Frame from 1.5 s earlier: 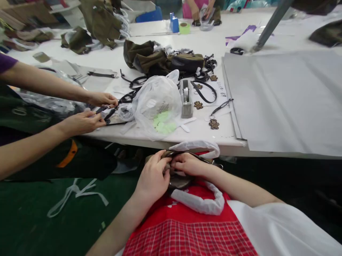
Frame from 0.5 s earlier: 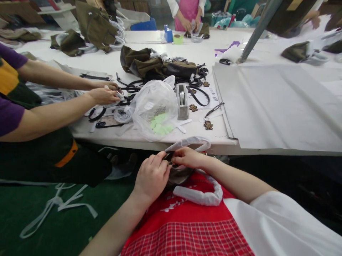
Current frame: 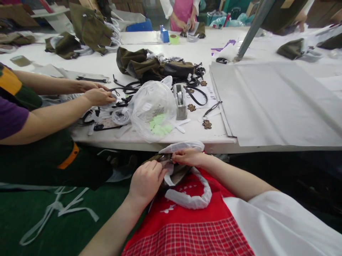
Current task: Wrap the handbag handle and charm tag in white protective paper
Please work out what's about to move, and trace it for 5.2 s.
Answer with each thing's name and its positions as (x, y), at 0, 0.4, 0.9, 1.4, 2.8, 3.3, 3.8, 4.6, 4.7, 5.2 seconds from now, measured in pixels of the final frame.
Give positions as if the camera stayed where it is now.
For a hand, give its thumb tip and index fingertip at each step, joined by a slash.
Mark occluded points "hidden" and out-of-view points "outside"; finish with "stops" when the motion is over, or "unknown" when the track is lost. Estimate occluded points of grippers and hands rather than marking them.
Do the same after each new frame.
olive handbag with white-wrapped handles: (175, 173) (172, 173) (185, 183) (190, 167) (193, 158) (193, 157) (188, 159) stops
left hand: (165, 169)/(162, 171) (165, 165)/(167, 167) (166, 168)/(167, 176) (195, 148)/(192, 154) (197, 143)/(196, 146) (196, 144)/(196, 146) (190, 145)/(192, 145) (187, 144)/(190, 146) stops

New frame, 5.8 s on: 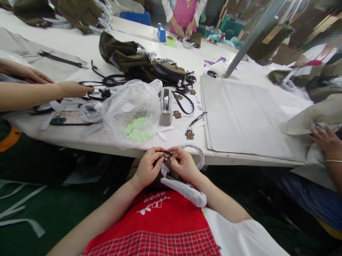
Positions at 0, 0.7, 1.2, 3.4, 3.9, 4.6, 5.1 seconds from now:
olive handbag with white-wrapped handles: (165, 173) (162, 175) (157, 178) (210, 138) (201, 151) (186, 171) (174, 179)
coiled black strap with white tie: hidden hidden hidden (199, 80) (194, 85) (215, 127) (175, 142)
left hand: (162, 158)/(167, 158) (162, 158)/(163, 160) (154, 152)/(154, 155) (190, 88)/(187, 87) (192, 94)/(188, 91) (188, 128)/(193, 129) (163, 137)/(168, 137)
right hand: (172, 160)/(168, 154) (168, 159)/(164, 154) (165, 160)/(161, 166) (238, 132)/(223, 130) (247, 125)/(238, 140) (199, 167)/(193, 173) (187, 174)/(182, 179)

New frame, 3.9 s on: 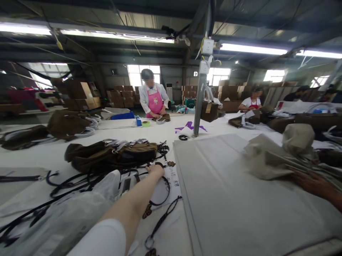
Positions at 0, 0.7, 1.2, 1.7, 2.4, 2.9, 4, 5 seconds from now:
coiled black strap with white tie: (159, 166) outside outside outside outside outside outside outside
left hand: (165, 169)/(161, 167) outside outside (158, 243)/(155, 240) outside outside outside unknown
right hand: (227, 225)/outside outside unknown

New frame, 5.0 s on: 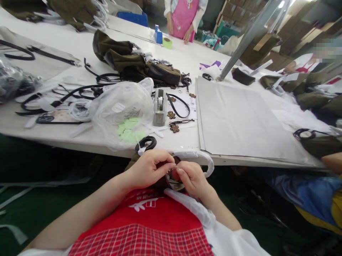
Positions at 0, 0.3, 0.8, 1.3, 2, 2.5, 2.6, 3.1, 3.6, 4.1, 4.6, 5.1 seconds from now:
olive handbag with white-wrapped handles: (167, 179) (166, 180) (166, 179) (167, 180) (153, 170) (153, 171) (153, 172) (157, 183) (143, 178) (150, 174) (163, 166) (163, 168)
coiled black strap with white tie: (146, 144) (146, 144) (146, 144) (146, 144) (140, 144) (138, 146) (131, 142) (153, 180) (153, 178) (153, 175) hidden hidden
left hand: (172, 164)/(173, 170) (171, 166)/(172, 171) (171, 166)/(171, 171) (171, 167)/(168, 173) (138, 138)/(139, 142) (136, 148)/(133, 148) (128, 144)/(126, 142) (150, 179)/(154, 178) (146, 179)/(148, 179) (135, 179)/(153, 174) (146, 160)/(154, 158) (157, 151)/(158, 151)
right hand: (178, 171)/(176, 179) (175, 171)/(176, 178) (173, 171)/(175, 178) (169, 172)/(174, 177) (179, 186)/(173, 175) (168, 186)/(171, 182) (166, 189)/(167, 182) (159, 189)/(158, 183) (146, 196)/(147, 193) (165, 183)/(165, 184) (187, 156)/(184, 156) (196, 147)/(191, 150)

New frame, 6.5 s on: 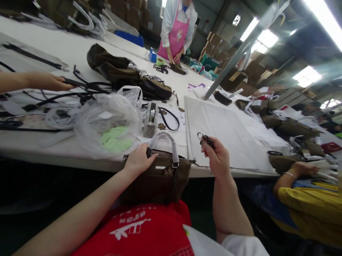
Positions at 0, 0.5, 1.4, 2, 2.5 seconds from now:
brown bear charm on black cord: (206, 142) (166, 175) (168, 173) (166, 183) (171, 185)
left hand: (155, 153)/(149, 148) (158, 178)/(160, 179) (158, 180)/(158, 181) (159, 188)/(163, 183) (165, 179)/(161, 185)
right hand: (204, 145)/(201, 141) (166, 178)/(162, 179) (168, 183)/(165, 179) (166, 184)/(159, 194) (169, 180)/(164, 189)

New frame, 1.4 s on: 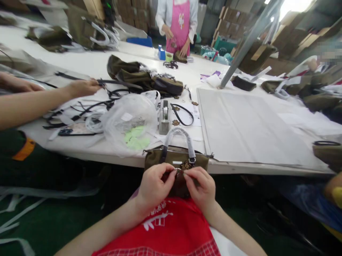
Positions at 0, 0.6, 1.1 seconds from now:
brown bear charm on black cord: (185, 168) (183, 176) (188, 179)
left hand: (176, 173)/(177, 175) (178, 181)/(181, 177) (183, 173)/(180, 178)
right hand: (186, 177)/(183, 173) (184, 178)/(179, 187) (187, 174)/(183, 183)

